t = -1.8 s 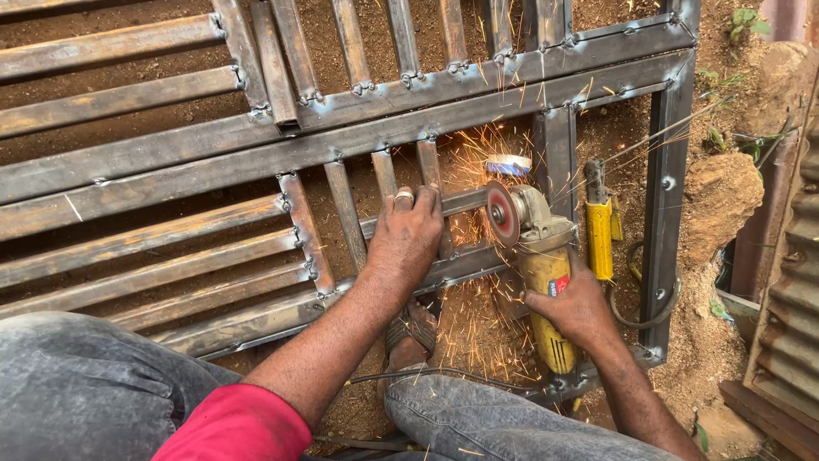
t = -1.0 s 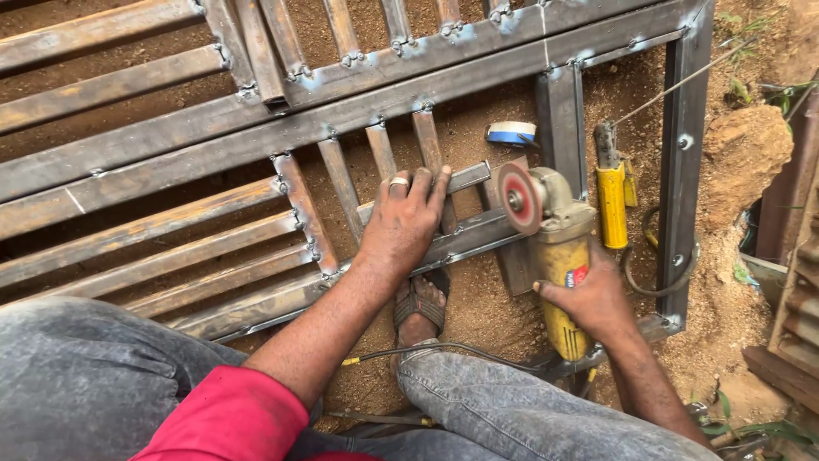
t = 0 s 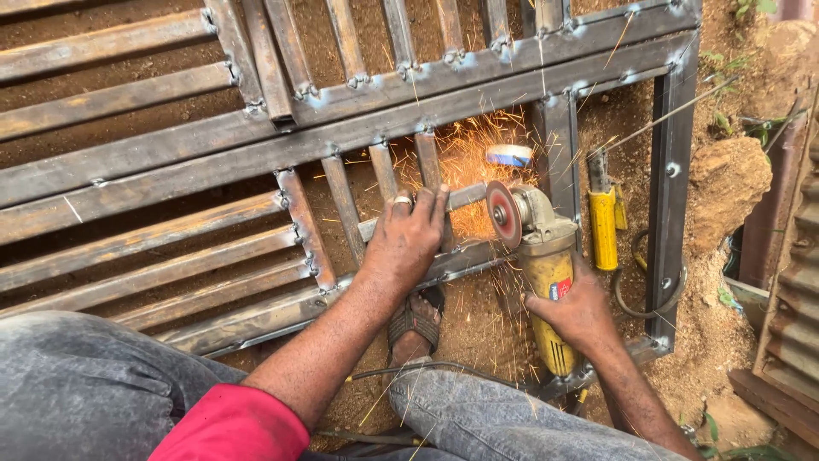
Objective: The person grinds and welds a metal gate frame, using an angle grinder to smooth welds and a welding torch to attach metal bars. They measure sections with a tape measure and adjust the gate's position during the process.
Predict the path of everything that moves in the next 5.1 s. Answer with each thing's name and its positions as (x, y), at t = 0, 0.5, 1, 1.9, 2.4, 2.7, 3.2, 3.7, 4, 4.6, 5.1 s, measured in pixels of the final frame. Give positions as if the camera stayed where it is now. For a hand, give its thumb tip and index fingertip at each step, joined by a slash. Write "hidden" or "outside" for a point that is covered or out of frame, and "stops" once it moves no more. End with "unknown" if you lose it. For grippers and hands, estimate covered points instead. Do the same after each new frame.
yellow angle grinder: (544, 266) (543, 264) (543, 262) (615, 193) (205, 115) (92, 91) (141, 116) stops
short square steel tube: (426, 210) (424, 207) (425, 207) (427, 205) (427, 205) (427, 205) (427, 205) (471, 193) (457, 240) (480, 176) (490, 184)
blue and white tape measure: (508, 156) (508, 156) (508, 156) (508, 156) (508, 156) (508, 156) (507, 164) (585, 214) (499, 258) (637, 197) (627, 193)
left hand: (417, 222)/(440, 186) (415, 224)/(441, 184) (415, 224)/(440, 186) (537, 338)/(578, 286) (286, 206)/(196, 165) (197, 172)/(79, 147) (334, 210)/(338, 184) (494, 207)/(468, 161) (496, 258)/(459, 207) (505, 171)/(492, 153) (506, 178)/(482, 166)
right hand: (531, 300)/(555, 265) (527, 299)/(549, 262) (527, 296)/(546, 260) (589, 230)/(560, 187) (505, 273)/(487, 222) (536, 246)/(534, 238) (523, 175)/(526, 151) (595, 229)/(598, 189) (498, 278)/(506, 239) (634, 201)/(637, 177) (620, 198)/(625, 175)

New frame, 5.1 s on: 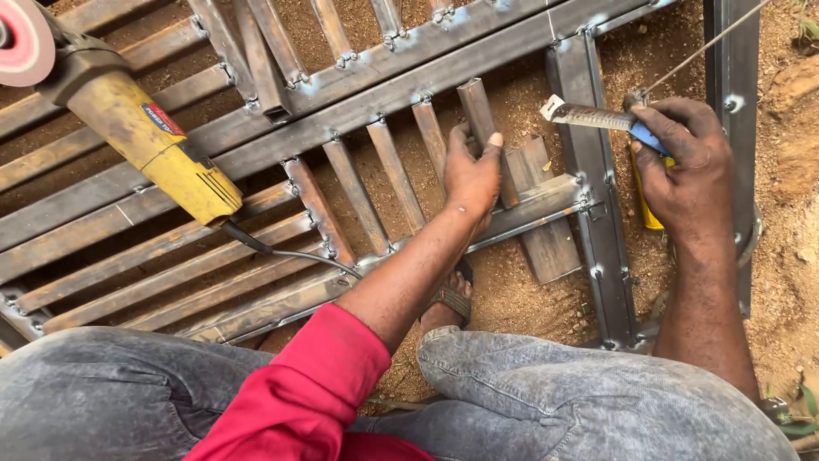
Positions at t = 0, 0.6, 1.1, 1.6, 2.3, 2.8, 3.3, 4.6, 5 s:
blue and white tape measure: (650, 136) (649, 135) (653, 135) (641, 143) (638, 140) (605, 72) (593, 56) stops
left hand: (501, 135)/(479, 124) (506, 120)/(492, 112) (517, 133)/(498, 114) (509, 133)/(474, 118) (508, 132)/(481, 116) (510, 135)/(490, 137) (505, 135)/(484, 134) stops
right hand: (634, 142)/(635, 113) (635, 143)/(633, 117) (632, 142)/(633, 118) (627, 152)/(623, 121) (626, 150)/(622, 122) (606, 88)/(593, 76) (604, 78)/(575, 60) (616, 72)/(577, 52) (613, 70)/(579, 53)

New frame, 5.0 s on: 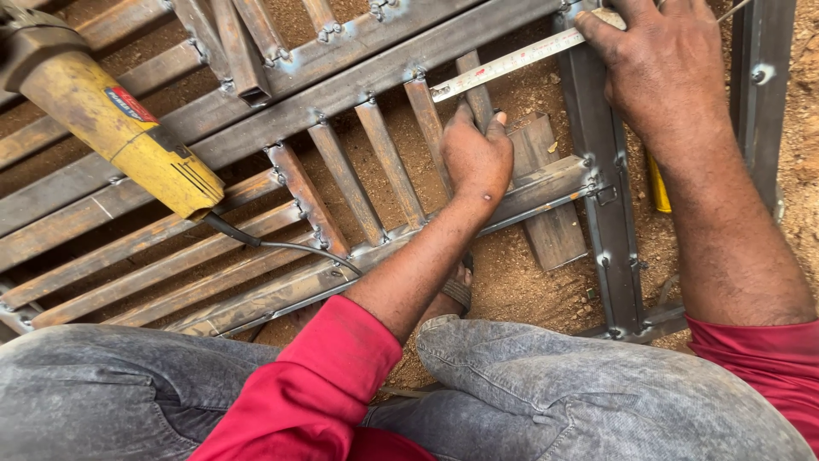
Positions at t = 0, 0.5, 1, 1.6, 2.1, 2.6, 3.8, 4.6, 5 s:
short square steel tube: (485, 118) (485, 115) (480, 112) (490, 114) (484, 107) (484, 109) (486, 94) stops
blue and white tape measure: (609, 22) (611, 19) (647, 121) (623, 173) stops
yellow welding electrode holder: (658, 179) (658, 179) (658, 179) (676, 140) (740, 176) (639, 261) (614, 242) (620, 247) (611, 247)
left hand: (501, 115)/(484, 112) (500, 115)/(483, 112) (495, 111)/(481, 103) (504, 112)/(482, 98) (497, 114)/(481, 103) (497, 116)/(465, 99) (504, 93)/(470, 77) (505, 91)/(484, 91) (505, 92)/(484, 94)
right hand: (628, 41)/(591, 21) (624, 46)/(590, 23) (629, 145)/(633, 86) (662, 175)/(699, 148) (692, 210)/(737, 179) (585, 298)/(654, 238) (563, 279)/(628, 211) (563, 282)/(625, 214) (562, 282)/(620, 213)

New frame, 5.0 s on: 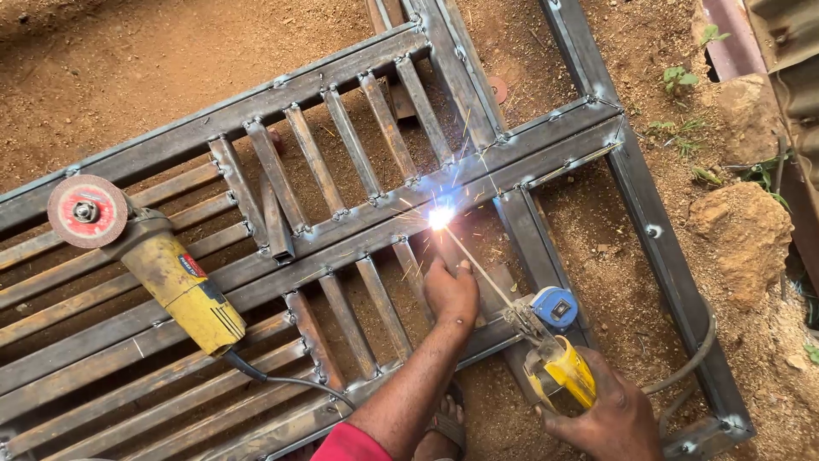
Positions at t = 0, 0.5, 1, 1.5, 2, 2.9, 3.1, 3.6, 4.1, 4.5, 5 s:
short square steel tube: (453, 265) (452, 264) (452, 271) (455, 286) (455, 300) (459, 296) stops
blue and white tape measure: (554, 307) (554, 307) (554, 307) (554, 307) (549, 331) (541, 329) (572, 276) (552, 229) (545, 224) (550, 221) (600, 308)
yellow welding electrode holder: (559, 366) (560, 364) (644, 328) (601, 286) (559, 285) stops
left hand: (467, 262)/(453, 265) (467, 262)/(454, 273) (467, 269)/(458, 262) (470, 286)/(454, 282) (467, 300)/(446, 291) (429, 362)/(427, 341) (421, 342)/(418, 321) (453, 335)/(463, 319) (450, 331)/(476, 300) stops
right hand: (541, 413)/(571, 346) (541, 410)/(573, 343) (647, 364)/(670, 327) (617, 313)/(633, 291) (554, 345)/(565, 312) (553, 355)/(524, 339) (576, 292)/(548, 283) (561, 240)/(541, 240) (551, 241)/(535, 234) (558, 238)/(536, 231) (612, 331)/(589, 320)

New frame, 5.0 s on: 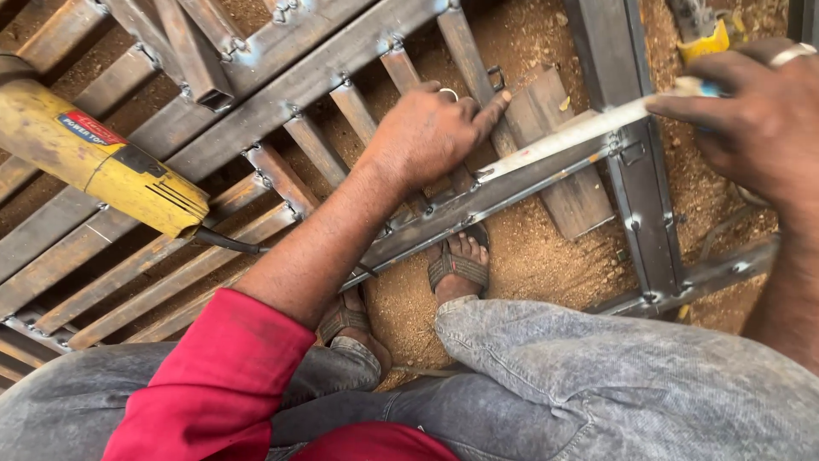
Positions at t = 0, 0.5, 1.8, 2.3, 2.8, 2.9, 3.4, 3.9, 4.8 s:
short square steel tube: (481, 87) (479, 95) (480, 98) (492, 83) (483, 78) (483, 75) (496, 86) (493, 70) (493, 47)
blue and white tape measure: (697, 90) (685, 90) (613, 244) (539, 240) stops
yellow welding electrode holder: (703, 44) (703, 44) (703, 44) (747, 51) outside outside (654, 407) (603, 383) (594, 359)
left hand: (467, 139)/(504, 94) (470, 136)/(505, 97) (472, 150)/(504, 99) (471, 126)/(510, 88) (465, 117)/(502, 76) (464, 120)/(500, 82) (492, 118)/(509, 91) (495, 107)/(507, 85) (484, 109)/(497, 77)
right hand: (697, 122)/(666, 109) (685, 122)/(653, 109) (604, 266)/(591, 230) (714, 103)/(758, 59) (730, 179)/(775, 131) (777, 226)/(790, 165) (568, 395)/(636, 347) (551, 362)/(602, 319) (540, 357)/(595, 312)

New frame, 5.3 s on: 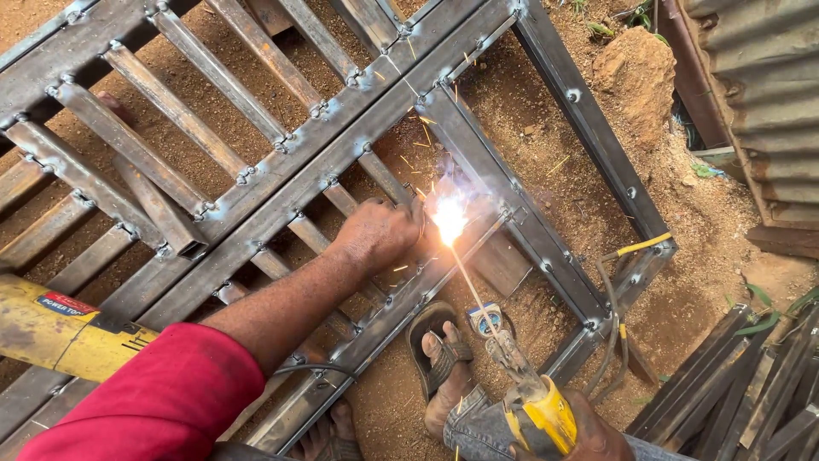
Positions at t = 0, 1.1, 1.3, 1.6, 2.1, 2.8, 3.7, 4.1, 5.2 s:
short square steel tube: (399, 195) (399, 195) (397, 213) (390, 235) stops
yellow welding electrode holder: (539, 410) (641, 289) (592, 247) (537, 226) (517, 261) stops
short square steel tube: (159, 205) (159, 205) (159, 205) (159, 205) (159, 205) (176, 274) (422, 194) (424, 200) (333, 281)
left hand: (401, 234)/(414, 201) (400, 228)/(409, 206) (404, 232)/(405, 222) (253, 283)/(257, 250) outside (197, 281)/(148, 255) (351, 387)/(340, 335) (351, 381)/(338, 331) (361, 324)/(320, 273)
right hand: (523, 443)/(554, 382) (660, 324)/(664, 267) (621, 284)/(625, 236) (553, 244)/(558, 205) unknown

